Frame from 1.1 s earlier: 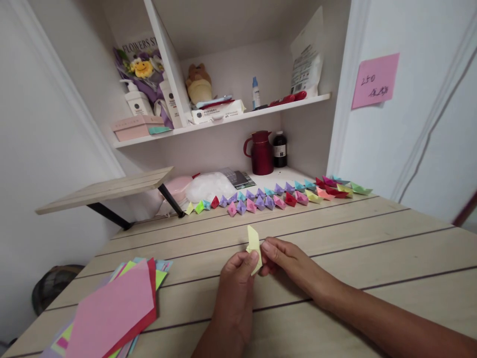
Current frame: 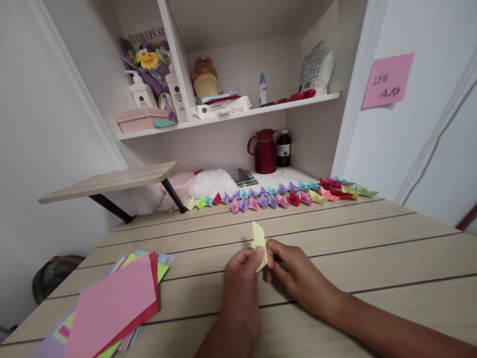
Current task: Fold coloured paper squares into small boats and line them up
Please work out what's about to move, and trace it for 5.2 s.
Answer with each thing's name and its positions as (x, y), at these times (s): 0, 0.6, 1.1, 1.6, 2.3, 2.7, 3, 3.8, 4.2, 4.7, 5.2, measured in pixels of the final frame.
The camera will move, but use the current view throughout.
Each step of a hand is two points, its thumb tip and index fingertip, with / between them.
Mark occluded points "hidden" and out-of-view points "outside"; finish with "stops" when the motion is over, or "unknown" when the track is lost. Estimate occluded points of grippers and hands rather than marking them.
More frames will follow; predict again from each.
pale yellow paper boat: (259, 246) (265, 251) (262, 250) (266, 251) (270, 254) (272, 257) (272, 259) (275, 257) (276, 262) (277, 263) (275, 257)
left hand: (264, 248)/(268, 263) (258, 260)/(261, 266) (254, 248)/(256, 250) (262, 272)/(259, 245) (258, 268)/(265, 269) (266, 268)/(267, 273) (265, 266)/(267, 272) (263, 265)/(265, 272) (268, 268)/(271, 275) (268, 268)/(272, 272) (264, 280)/(265, 262)
right hand: (269, 264)/(273, 272) (269, 262)/(261, 249) (273, 251)/(273, 258) (277, 248)/(272, 252) (283, 254)/(274, 249) (285, 254)/(279, 256) (287, 254)/(282, 262) (285, 258)/(271, 250) (279, 258)/(274, 262) (280, 259)/(274, 264) (284, 240)/(277, 237)

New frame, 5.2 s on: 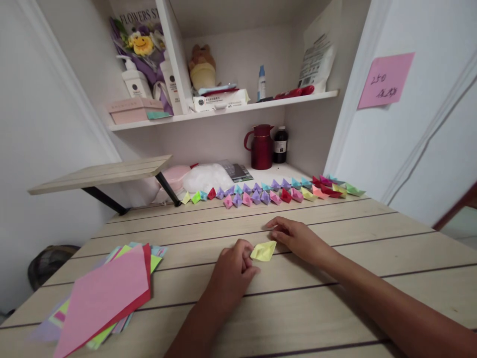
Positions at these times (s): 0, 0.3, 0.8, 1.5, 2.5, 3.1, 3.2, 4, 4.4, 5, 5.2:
pale yellow paper boat: (263, 251) (263, 250) (259, 249) (258, 249) (242, 234) (217, 201) (218, 203) (218, 207) stops
left hand: (252, 272)/(254, 255) (251, 269)/(255, 245) (252, 271)/(254, 246) (225, 243)/(231, 244) (218, 241)/(225, 240) (215, 240)/(222, 237) (218, 241)/(224, 238) (224, 245)/(232, 242) (225, 244)/(232, 242) (223, 246)/(229, 247) (223, 245)/(230, 246)
right hand: (273, 235)/(267, 232) (272, 233)/(275, 244) (267, 239)/(262, 234) (270, 235)/(269, 233) (251, 239)/(249, 243) (220, 205)/(219, 208) (222, 206)/(220, 208) (223, 209)/(221, 211) (223, 210)/(222, 211) (217, 224)/(213, 224) (221, 222)/(216, 220)

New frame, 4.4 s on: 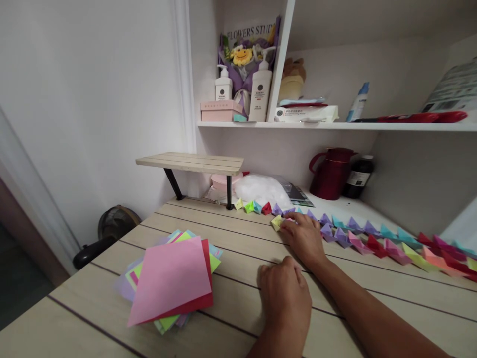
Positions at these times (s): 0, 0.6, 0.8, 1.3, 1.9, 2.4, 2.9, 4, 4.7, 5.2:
pink paper square: (171, 277) (171, 277) (171, 277) (171, 277) (171, 277) (171, 277) (171, 277) (171, 277) (178, 268) (184, 239)
left hand: (292, 273)/(300, 274) (289, 274)/(296, 278) (289, 272)/(298, 277) (288, 273)/(298, 275) (289, 274)/(298, 276) (289, 274)/(298, 276) (288, 273)/(297, 277) (265, 260)/(272, 255) (197, 304)/(194, 266) (182, 247)/(185, 249)
right hand: (284, 228)/(281, 229) (277, 242)/(270, 240) (281, 242)/(272, 236) (277, 238)/(274, 237) (277, 238)/(276, 240) (278, 238)/(276, 238) (278, 238)/(274, 237) (320, 352)/(298, 313) (322, 356)/(298, 313) (325, 355)/(300, 317)

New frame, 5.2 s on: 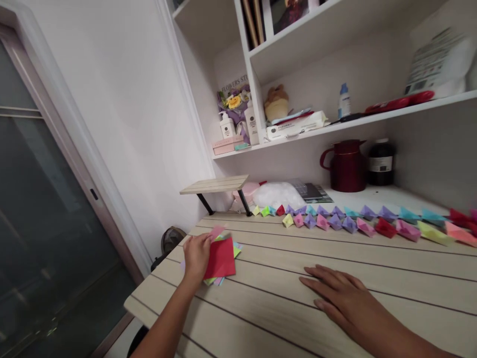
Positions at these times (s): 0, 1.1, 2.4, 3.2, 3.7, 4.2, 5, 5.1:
pink paper square: (214, 235) (339, 267) (332, 259) (325, 261) (323, 255) (329, 256) (320, 252) (319, 253)
left hand: (213, 239)/(216, 241) (335, 263)/(335, 261) (315, 249)/(317, 243) (312, 254)/(310, 249) (314, 255)/(311, 252) (321, 257)/(319, 252) (337, 268)/(331, 274) (334, 267)/(329, 274)
right hand: (316, 304)/(300, 283) (344, 270)/(334, 244) (350, 269)/(335, 265) (351, 272)/(334, 244) (351, 269)/(353, 266) (352, 266)/(371, 268) (354, 258)/(357, 253) (356, 257)/(353, 250)

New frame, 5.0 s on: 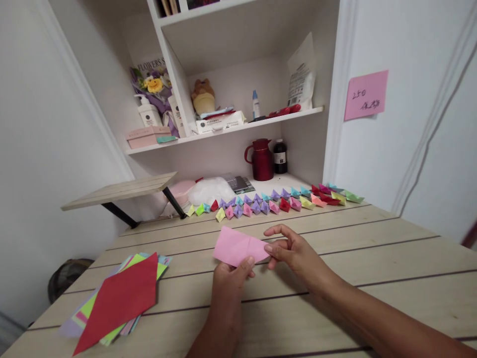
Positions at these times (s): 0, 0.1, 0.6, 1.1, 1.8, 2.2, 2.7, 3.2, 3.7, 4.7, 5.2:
pink paper square: (240, 248) (240, 248) (251, 247) (249, 249) (277, 276) (282, 285) (256, 264) (250, 252) stops
left hand: (254, 258)/(251, 264) (253, 257)/(250, 265) (252, 255)/(251, 271) (242, 250)/(246, 260) (246, 249)/(254, 253) (269, 267)/(265, 288) (243, 252)/(253, 261) (249, 253)/(256, 258) (259, 259)/(263, 259) (261, 258)/(265, 257) (261, 260)/(260, 265)
right hand: (265, 244)/(267, 238) (266, 243)/(265, 235) (260, 256)/(274, 262) (269, 251)/(265, 216) (265, 248)/(271, 258) (266, 243)/(266, 256) (267, 269)/(249, 242) (262, 263)/(262, 270) (264, 251)/(271, 253) (266, 254)/(274, 249) (264, 256)/(263, 229)

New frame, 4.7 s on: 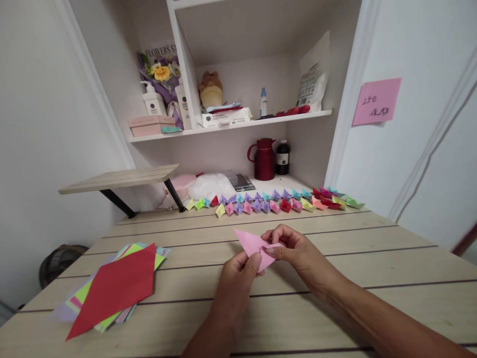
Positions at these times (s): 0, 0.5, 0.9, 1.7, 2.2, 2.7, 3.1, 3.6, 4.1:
pink paper square: (257, 249) (254, 247) (252, 238) (257, 240) (256, 237) (258, 240) (261, 242) (255, 251) (250, 247)
left hand: (262, 254)/(265, 254) (262, 256)/(261, 262) (258, 252)/(256, 263) (255, 254)/(256, 269) (253, 252)/(255, 268) (252, 252)/(253, 268) (263, 259)/(263, 268) (264, 258)/(260, 253) (255, 255)/(252, 259)
right hand: (268, 250)/(276, 246) (266, 252)/(264, 226) (269, 248)/(266, 229) (277, 239)/(272, 239) (283, 224)/(279, 232) (277, 251)/(268, 228) (271, 246)/(280, 242) (264, 253)/(266, 233) (267, 246)/(264, 226)

